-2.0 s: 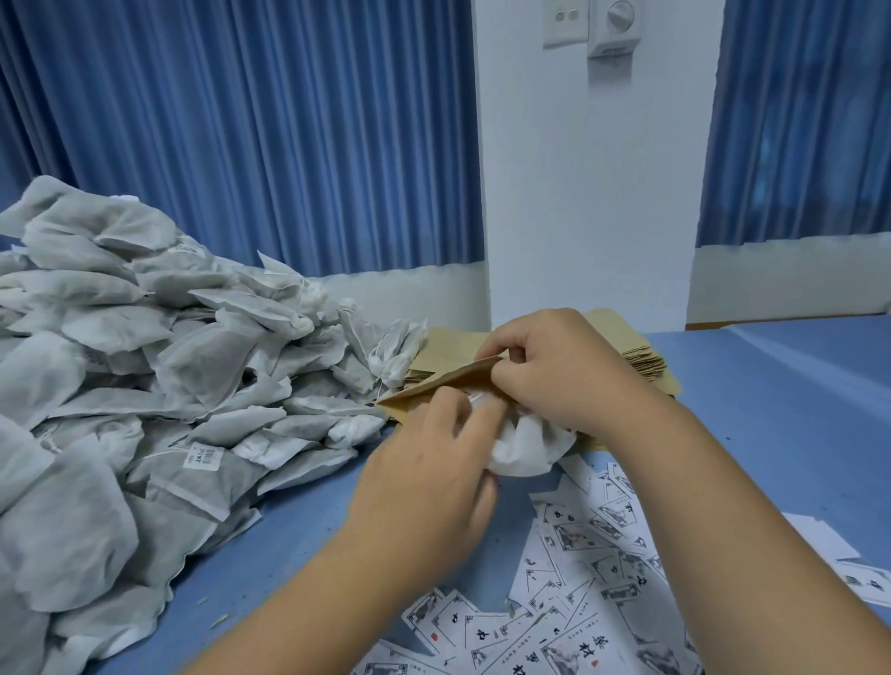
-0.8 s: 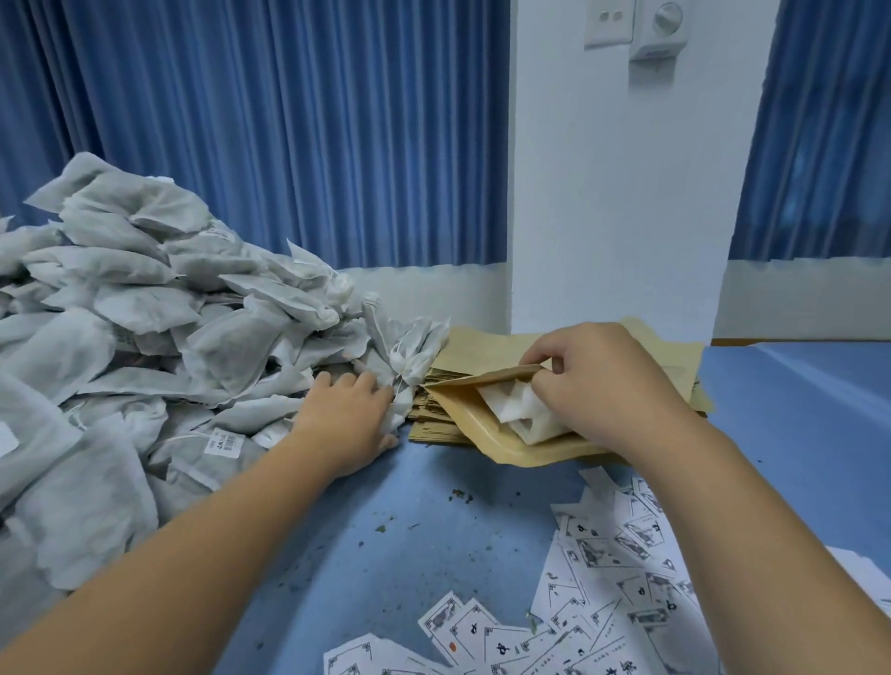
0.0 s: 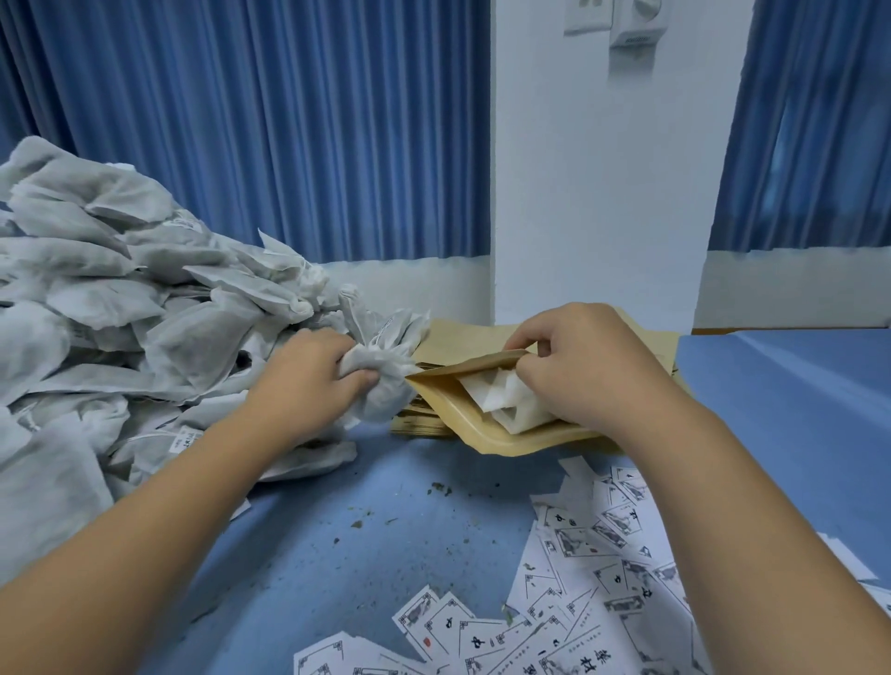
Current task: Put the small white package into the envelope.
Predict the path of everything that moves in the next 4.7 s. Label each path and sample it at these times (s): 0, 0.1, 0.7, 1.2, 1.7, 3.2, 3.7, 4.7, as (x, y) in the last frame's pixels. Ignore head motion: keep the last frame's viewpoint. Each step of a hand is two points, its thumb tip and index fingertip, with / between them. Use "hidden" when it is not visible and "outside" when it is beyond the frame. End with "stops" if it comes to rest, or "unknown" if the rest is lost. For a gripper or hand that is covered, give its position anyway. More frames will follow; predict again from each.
kraft paper envelope: (501, 406) (501, 405) (497, 412) (515, 414) (527, 410) (490, 363) (467, 373) (455, 408)
small white package: (376, 379) (381, 403) (400, 498) (417, 455) (499, 438) (534, 406) (514, 410) (467, 420)
small white package: (309, 459) (309, 459) (309, 459) (309, 459) (309, 459) (309, 459) (309, 459) (344, 469)
left hand: (374, 370)/(347, 379) (381, 398)/(364, 391) (384, 512)/(393, 481) (414, 485)/(415, 403) (463, 485)/(485, 419) (484, 421)/(508, 386) (457, 458)/(477, 426) (328, 462)/(328, 458)
right hand: (534, 359)/(500, 361) (538, 354)/(507, 358) (537, 369)/(501, 369) (523, 374)/(497, 374) (518, 370)/(488, 366) (521, 315)/(485, 308) (505, 331)/(475, 328) (490, 368)/(456, 370)

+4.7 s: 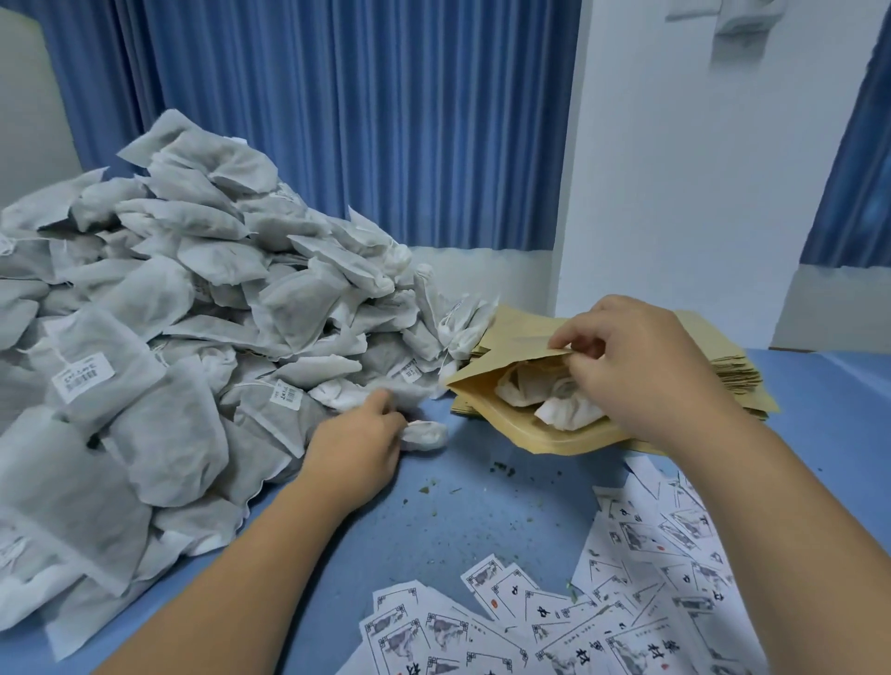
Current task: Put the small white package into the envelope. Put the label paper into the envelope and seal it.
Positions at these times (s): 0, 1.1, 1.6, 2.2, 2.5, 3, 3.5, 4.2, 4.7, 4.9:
kraft paper envelope: (536, 387) (548, 358) (586, 381) (628, 349) (627, 321) (616, 374) (628, 385) (628, 386) (615, 376) (615, 375)
small white package: (415, 436) hidden (602, 381) hidden hidden hidden hidden hidden hidden hidden
white label paper: hidden hidden hidden hidden hidden hidden (642, 543) (638, 516) (698, 430) (684, 416)
left hand: (400, 428)/(398, 425) (567, 394)/(559, 395) (543, 362)/(544, 326) (547, 340)/(564, 314) (573, 352)/(590, 309) (553, 377)/(573, 344) (556, 383)/(577, 351) (565, 382)/(581, 350) (569, 375)/(578, 345) (572, 371)/(581, 344)
right hand: (574, 352)/(540, 351) (587, 326)/(551, 327) (614, 319)/(589, 314) (606, 414)/(585, 409) (598, 385)/(590, 369) (629, 466)/(596, 463) (599, 533)/(621, 541) (649, 512)/(644, 526) (720, 436)/(718, 434) (705, 423)/(699, 426)

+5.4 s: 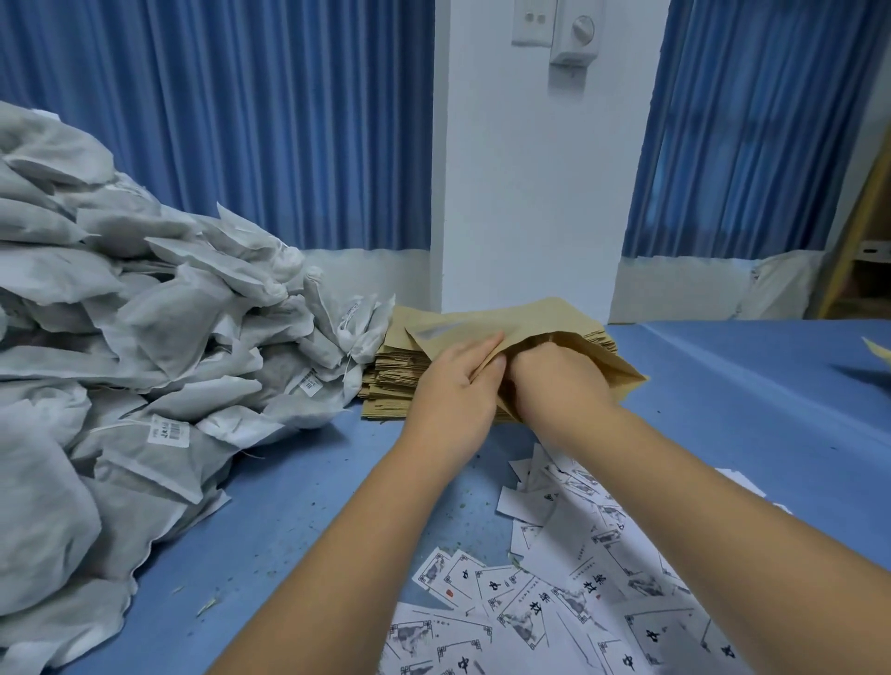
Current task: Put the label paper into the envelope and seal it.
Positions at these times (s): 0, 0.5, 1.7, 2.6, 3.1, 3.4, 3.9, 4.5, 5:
kraft paper envelope: (515, 334) (509, 335) (442, 552) (437, 543) (437, 554) (444, 547) (452, 537) (482, 525) (492, 523)
left hand: (498, 353)/(502, 326) (485, 348)/(495, 321) (412, 639)/(473, 539) (315, 658)/(317, 655) (292, 646)/(289, 657) outside/(328, 638) (378, 672)/(380, 669) (481, 625)/(469, 619) (415, 627)/(411, 588)
right hand: (522, 377)/(506, 375) (537, 388)/(506, 381) (541, 653)/(495, 630) (565, 621)/(554, 609) (570, 598)/(563, 597) (568, 602)/(562, 614) (546, 612)/(540, 621) (537, 584)/(548, 601) (573, 565)/(589, 574)

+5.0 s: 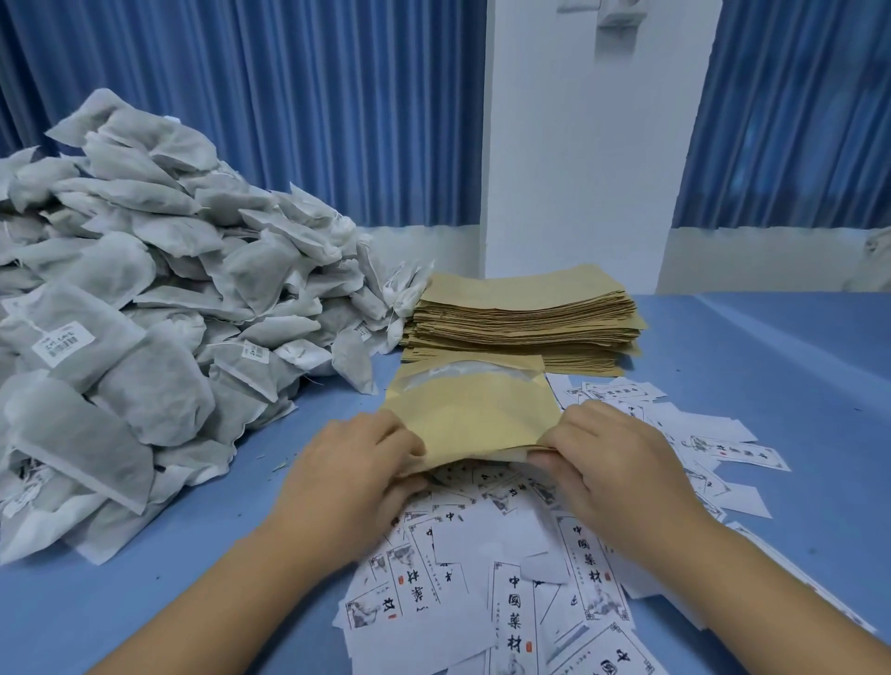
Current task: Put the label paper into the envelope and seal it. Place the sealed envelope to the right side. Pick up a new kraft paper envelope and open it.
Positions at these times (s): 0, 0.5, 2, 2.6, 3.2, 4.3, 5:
kraft paper envelope: (471, 412) (455, 402) outside outside hidden hidden hidden
kraft paper envelope: (522, 288) (522, 288) (522, 288) (522, 288) (522, 288) (488, 290) (496, 354)
left hand: (418, 488)/(416, 460) (336, 396)/(370, 417) outside (724, 356)/(736, 349) (414, 391)/(428, 384) (491, 370)/(487, 341) (455, 361)/(469, 353)
right hand: (535, 451)/(549, 460) (529, 443)/(505, 444) outside (800, 401)/(778, 392) (555, 349)/(554, 331) (500, 294)/(513, 294) (418, 291)/(438, 312)

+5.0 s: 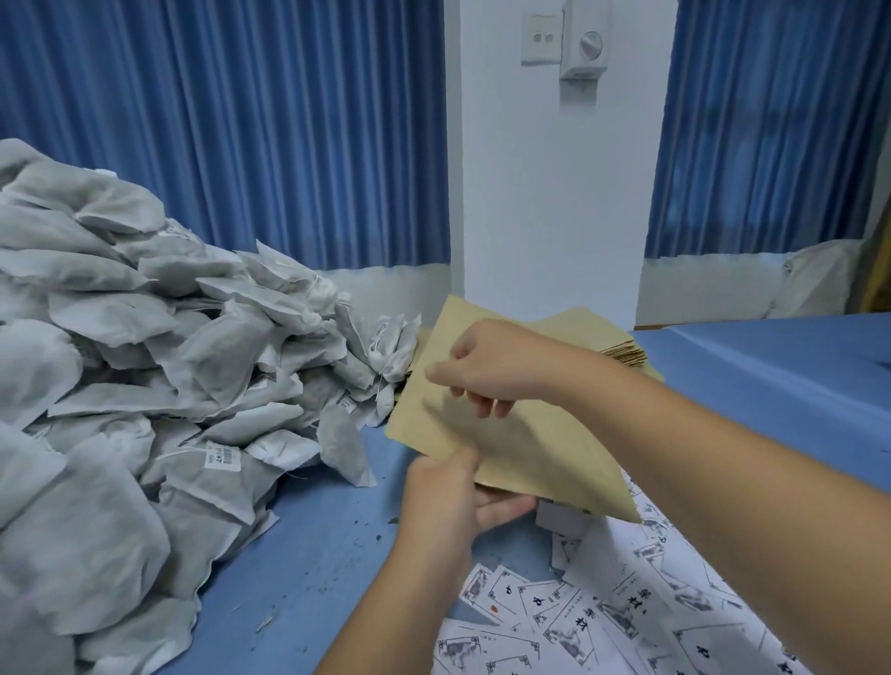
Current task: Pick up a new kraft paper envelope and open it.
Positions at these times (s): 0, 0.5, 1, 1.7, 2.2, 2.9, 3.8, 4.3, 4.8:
kraft paper envelope: (508, 425) (482, 384) (495, 388) (492, 400) (495, 394) (476, 407) (485, 403) (492, 399) (489, 396)
small white package: (344, 445) (344, 445) (344, 445) (344, 445) (344, 445) (344, 445) (344, 445) (344, 445) (405, 444)
left hand: (480, 452)/(494, 439) (461, 416)/(476, 423) (490, 421)/(482, 413) (464, 466)/(479, 431) (443, 459)/(453, 443) (451, 459)/(457, 451) (294, 471)/(291, 410) (343, 461)/(358, 425) (382, 475)/(421, 436)
right hand: (430, 371)/(456, 394) (462, 458)/(468, 436) (491, 427)/(495, 436) (472, 415)/(482, 424) (441, 450)/(427, 429) (487, 380)/(467, 382) (513, 391)/(522, 393) (513, 390)/(514, 399) (521, 383)/(498, 394)

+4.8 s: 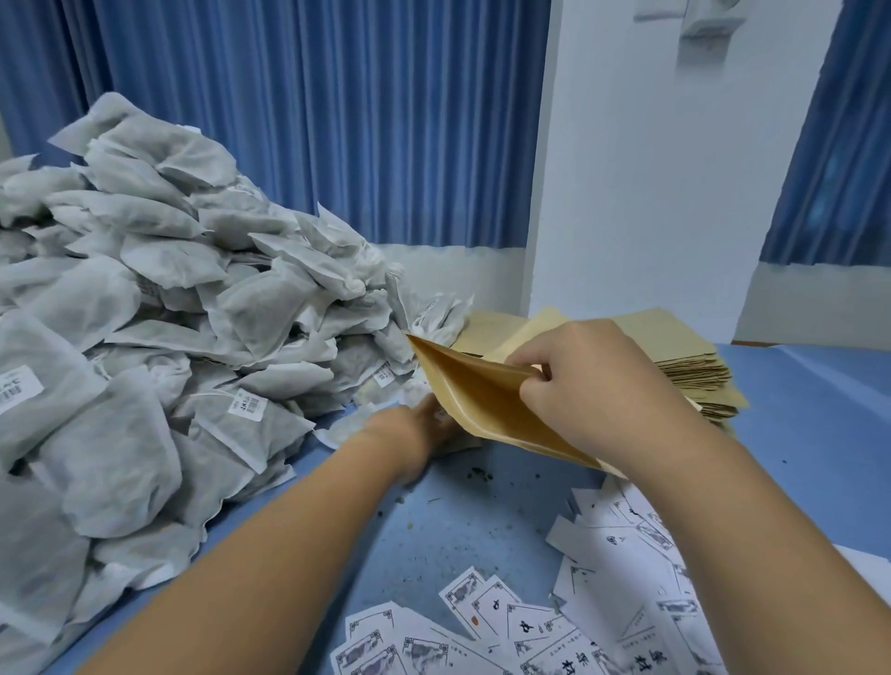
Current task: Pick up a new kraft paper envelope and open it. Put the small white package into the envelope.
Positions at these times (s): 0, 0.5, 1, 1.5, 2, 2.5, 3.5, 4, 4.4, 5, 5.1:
kraft paper envelope: (529, 390) (548, 384) (542, 391) (539, 389) (545, 387) (553, 396) (536, 384) (505, 387) (495, 361) (504, 357) (504, 354)
small white package: (439, 425) (431, 416) (416, 489) (388, 479) (360, 399) (479, 430) (497, 412) (488, 385) (482, 364) (472, 359) (475, 354)
left hand: (403, 451)/(452, 419) (402, 446)/(443, 423) (441, 500)/(380, 497) (414, 467)/(352, 430) (383, 426)/(330, 365) (443, 462)/(458, 376) (475, 438)/(491, 410) (481, 475)/(503, 425) (460, 450)/(488, 389) (322, 273)/(376, 211) (334, 296)/(389, 225)
right hand: (549, 380)/(523, 389) (570, 372)/(531, 378) (563, 387)/(517, 391) (555, 387)/(508, 385) (553, 391)/(517, 395) (531, 388)/(504, 405) (520, 349)/(489, 362) (508, 338)/(466, 351) (530, 325)/(498, 307) (500, 320)/(470, 313) (502, 320)/(472, 315)

